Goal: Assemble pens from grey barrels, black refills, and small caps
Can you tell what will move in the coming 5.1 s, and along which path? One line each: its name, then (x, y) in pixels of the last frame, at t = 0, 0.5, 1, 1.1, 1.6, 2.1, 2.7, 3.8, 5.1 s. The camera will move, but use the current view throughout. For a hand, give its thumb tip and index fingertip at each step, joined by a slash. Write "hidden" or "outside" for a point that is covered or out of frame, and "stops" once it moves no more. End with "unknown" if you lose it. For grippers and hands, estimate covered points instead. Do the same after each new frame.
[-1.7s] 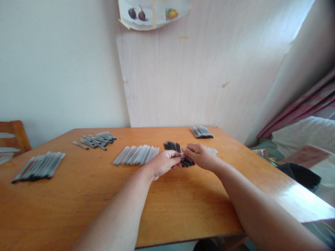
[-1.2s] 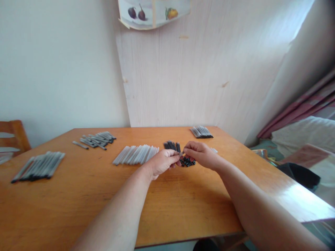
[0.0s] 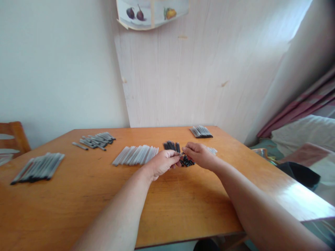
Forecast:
grey pen with black end: (178, 155) (175, 162) (175, 164) (175, 163) (176, 161) (174, 161) (173, 159) (169, 153) (164, 146)
small clear pen cap: hidden hidden hidden hidden hidden hidden (200, 160) (197, 155) (177, 157)
left hand: (183, 158)/(183, 160) (181, 156)/(183, 161) (184, 159)/(182, 161) (184, 160)/(182, 161) (183, 159)/(181, 160) (182, 158)/(180, 159) (181, 156)/(179, 157) (174, 149)/(173, 151) (165, 142)/(162, 143)
right hand: (183, 149)/(189, 156) (186, 146)/(189, 153) (185, 146)/(189, 153) (185, 146)/(189, 152) (188, 142)/(188, 150) (195, 144)/(198, 150) (203, 162)/(203, 163) (200, 159)/(197, 155) (178, 161)/(178, 159)

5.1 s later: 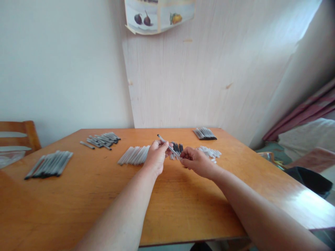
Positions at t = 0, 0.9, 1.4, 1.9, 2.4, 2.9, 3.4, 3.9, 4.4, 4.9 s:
grey pen with black end: (169, 147) (170, 145) (171, 145) (170, 145) (170, 143) (170, 146) (179, 145) (183, 153) (198, 131) (212, 130)
left hand: (169, 142)/(166, 143) (171, 143)/(168, 145) (172, 143)/(169, 145) (171, 143)/(169, 144) (172, 143)/(168, 143) (170, 143)/(166, 143) (180, 150)/(180, 145) (176, 153)/(181, 149) (167, 148)/(168, 142) (167, 149)/(168, 143)
right hand: (182, 162)/(182, 160) (184, 155)/(183, 156) (186, 155)/(183, 155) (185, 155)/(182, 155) (182, 157)/(181, 156) (185, 155)/(183, 155) (191, 144)/(190, 149) (188, 155)/(190, 158) (205, 137)/(207, 142) (217, 134)/(217, 137)

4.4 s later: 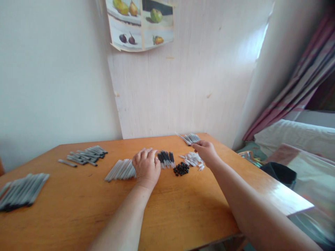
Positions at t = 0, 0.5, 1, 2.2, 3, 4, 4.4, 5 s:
grey pen with black end: (185, 139) (198, 137) (195, 138) stops
left hand: (157, 159)/(158, 152) (157, 159)/(158, 153) (157, 160)/(158, 155) (157, 160)/(158, 156) (157, 160)/(158, 156) (132, 152)/(133, 148) (132, 153)/(134, 148) (136, 152)/(139, 149)
right hand: (192, 145)/(194, 149) (203, 140)/(204, 143) (198, 141)/(198, 143) (194, 142)/(196, 145) (196, 142)/(197, 144) (164, 163)/(161, 164) (156, 174)/(152, 174) (158, 174)/(164, 175)

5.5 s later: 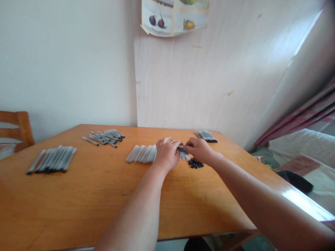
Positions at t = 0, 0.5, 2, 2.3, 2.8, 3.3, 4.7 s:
translucent grey pen barrel: (179, 146) (172, 140) (177, 142) (178, 144) (180, 147) (180, 149) (185, 152)
thin black pen refill: hidden (185, 149) (203, 140) (200, 137) (202, 138) (195, 142) (189, 148)
left hand: (178, 150)/(183, 145) (172, 144)/(173, 143) (176, 146)/(176, 146) (178, 149)/(178, 148) (179, 150)/(179, 149) (182, 152)/(183, 151) (192, 154)/(192, 152)
right hand: (185, 148)/(187, 150) (186, 151)/(188, 153) (203, 142)/(201, 140) (212, 136)/(207, 135) (214, 134)/(209, 134) (209, 135)/(207, 134) (196, 146)/(192, 144)

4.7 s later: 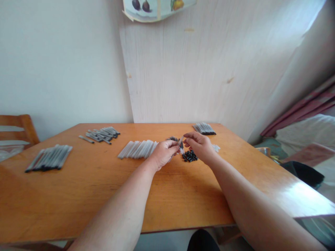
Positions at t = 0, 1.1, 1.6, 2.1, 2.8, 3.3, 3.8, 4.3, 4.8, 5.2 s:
translucent grey pen barrel: (177, 146) (176, 143) (179, 145) (180, 148) (182, 148) stops
small black end cap: hidden (184, 159) (191, 144) (191, 140) (189, 142) (189, 143) (189, 145) (191, 146) (190, 140) (190, 144)
left hand: (182, 147)/(184, 146) (180, 146)/(181, 145) (182, 149)/(184, 149) (185, 152)/(186, 151) stops
right hand: (187, 140)/(184, 137) (189, 163)/(188, 164) (191, 146)/(193, 145) (193, 140)/(193, 138) (191, 143)/(191, 141) (191, 142)/(190, 143) (189, 143)/(191, 146) (188, 140)/(196, 149) (191, 138)/(190, 142) (188, 139)/(195, 147)

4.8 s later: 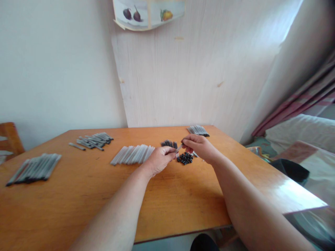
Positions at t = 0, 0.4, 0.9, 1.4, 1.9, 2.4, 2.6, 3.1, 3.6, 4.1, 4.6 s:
right hand: (183, 141)/(184, 145) (182, 143)/(189, 150) (185, 139)/(185, 145) (182, 143)/(188, 149) (183, 142)/(184, 146) (184, 141)/(185, 145) (183, 141)/(185, 145) (184, 140)/(186, 143) (182, 141)/(185, 146) (181, 142)/(185, 146) (189, 139)/(191, 143)

